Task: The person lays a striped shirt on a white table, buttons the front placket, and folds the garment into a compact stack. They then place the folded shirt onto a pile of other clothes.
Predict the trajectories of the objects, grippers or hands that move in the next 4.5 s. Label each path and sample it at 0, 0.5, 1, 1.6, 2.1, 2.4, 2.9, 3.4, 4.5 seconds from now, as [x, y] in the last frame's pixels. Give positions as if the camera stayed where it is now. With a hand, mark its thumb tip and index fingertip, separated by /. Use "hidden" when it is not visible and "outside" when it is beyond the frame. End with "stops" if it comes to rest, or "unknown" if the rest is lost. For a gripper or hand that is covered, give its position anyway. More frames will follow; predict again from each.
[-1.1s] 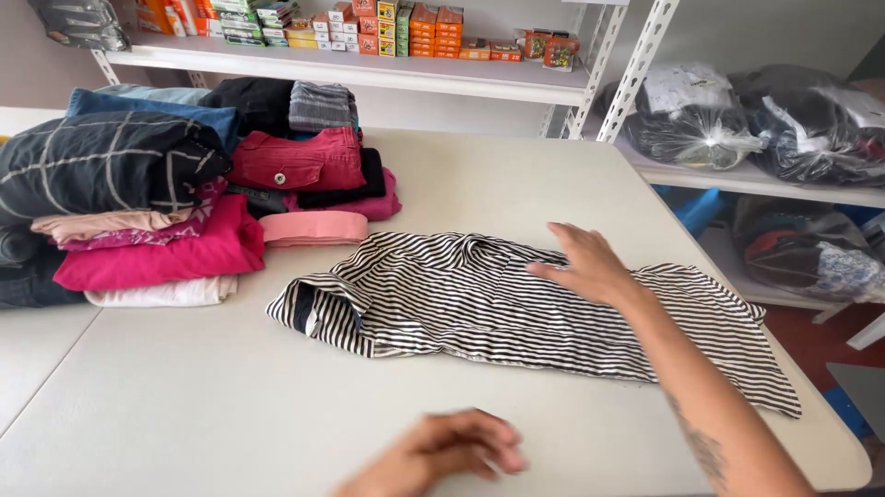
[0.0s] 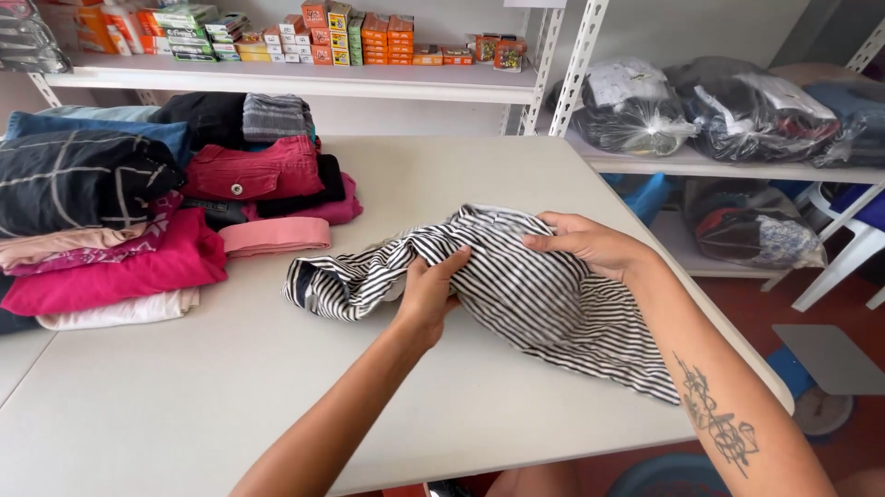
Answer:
black and white striped shirt: [498, 283] [502, 245] [496, 88] [480, 306] [485, 314] [494, 287] [495, 288] [482, 298] [477, 317]
left hand: [476, 242]/[453, 249] [459, 108]/[457, 110] unknown
right hand: [529, 231]/[521, 228] [556, 99]/[554, 85] [565, 49]/[593, 5] [543, 359]/[557, 362] [488, 256]/[507, 252] [533, 228]/[541, 219] [539, 213]/[547, 199] [468, 270]/[473, 248] [544, 355]/[521, 342]

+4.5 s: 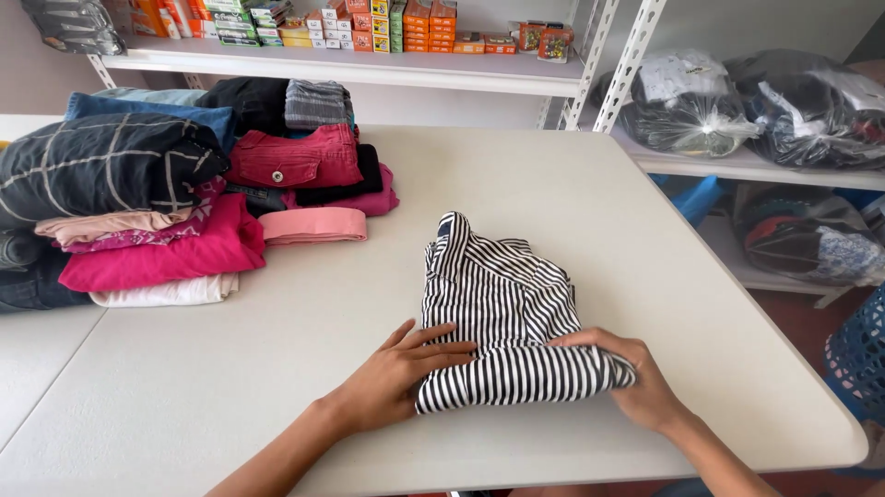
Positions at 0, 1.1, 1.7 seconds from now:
black and white striped shirt: [509, 320] [500, 278] [500, 258]
left hand: [439, 404]/[473, 355] [463, 243]/[434, 252] [464, 236]/[459, 219]
right hand: [580, 366]/[556, 351] [532, 293]/[559, 292] [531, 195]/[537, 225]

